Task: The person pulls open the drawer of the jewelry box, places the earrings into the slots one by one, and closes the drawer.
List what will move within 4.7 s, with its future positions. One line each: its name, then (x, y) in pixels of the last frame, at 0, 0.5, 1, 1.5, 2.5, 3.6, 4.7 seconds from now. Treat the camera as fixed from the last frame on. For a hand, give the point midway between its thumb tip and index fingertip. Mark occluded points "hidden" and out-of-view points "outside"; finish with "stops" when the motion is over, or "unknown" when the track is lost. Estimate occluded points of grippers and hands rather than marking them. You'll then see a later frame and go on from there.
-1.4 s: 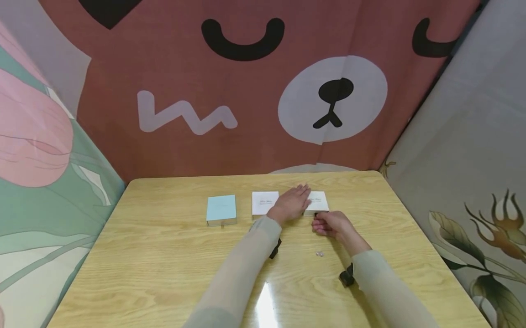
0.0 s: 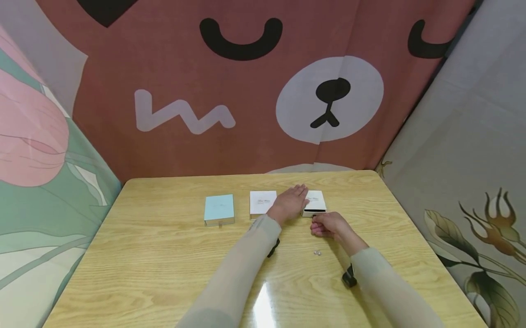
right hand: (314, 221) (315, 224) (315, 226) (316, 229) (317, 233) stops

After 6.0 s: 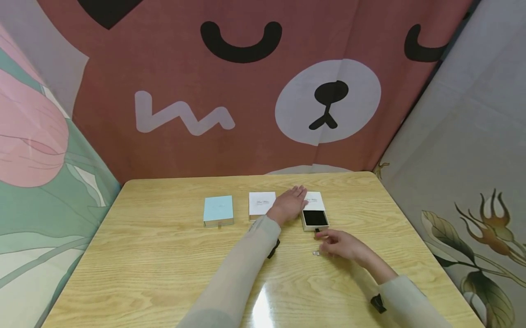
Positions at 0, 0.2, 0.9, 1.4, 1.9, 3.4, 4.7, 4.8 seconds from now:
small silver earring: (318, 254) (318, 254) (318, 254) (318, 254) (319, 253) (321, 241) (315, 219) (314, 219)
right hand: (319, 243) (319, 247) (319, 252) (319, 254) (320, 254) (326, 244) (318, 219) (318, 219)

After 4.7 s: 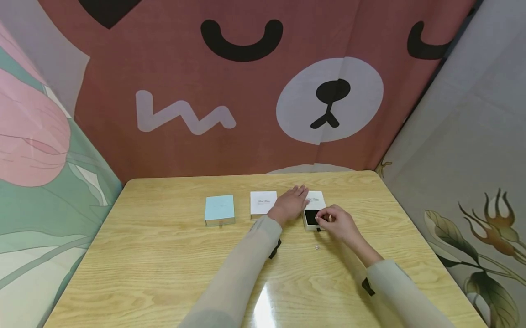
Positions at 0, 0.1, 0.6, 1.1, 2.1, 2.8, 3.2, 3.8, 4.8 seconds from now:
right hand: (319, 219) (319, 219) (316, 221) (316, 221) (315, 222) (316, 222) (318, 216) (320, 219) (322, 236)

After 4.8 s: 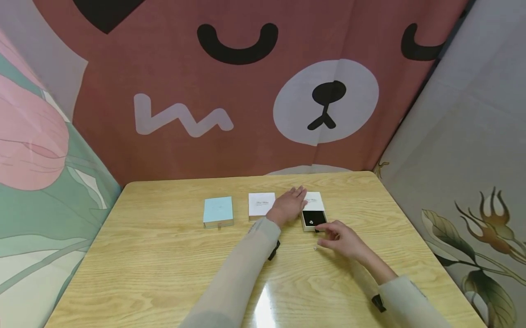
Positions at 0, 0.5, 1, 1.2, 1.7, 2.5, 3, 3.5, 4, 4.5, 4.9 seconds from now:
small silver earring: (316, 249) (316, 249) (316, 249) (316, 249) (316, 249) (315, 248) (316, 245) (319, 237) (320, 229) (322, 223) (321, 221)
right hand: (320, 236) (317, 244) (317, 250) (317, 250) (316, 251) (318, 250) (318, 246) (320, 238) (323, 231) (324, 223) (323, 221)

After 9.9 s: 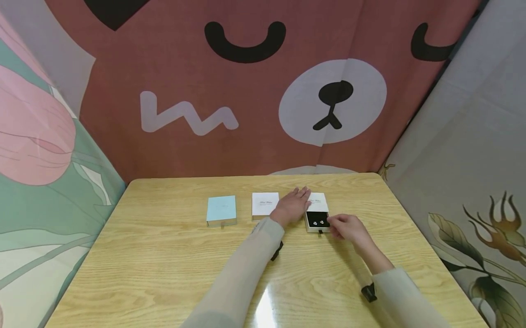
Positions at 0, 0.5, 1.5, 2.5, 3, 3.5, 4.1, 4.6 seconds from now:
right hand: (331, 222) (327, 237) (321, 237) (320, 234) (320, 233) (319, 231) (319, 229) (318, 226)

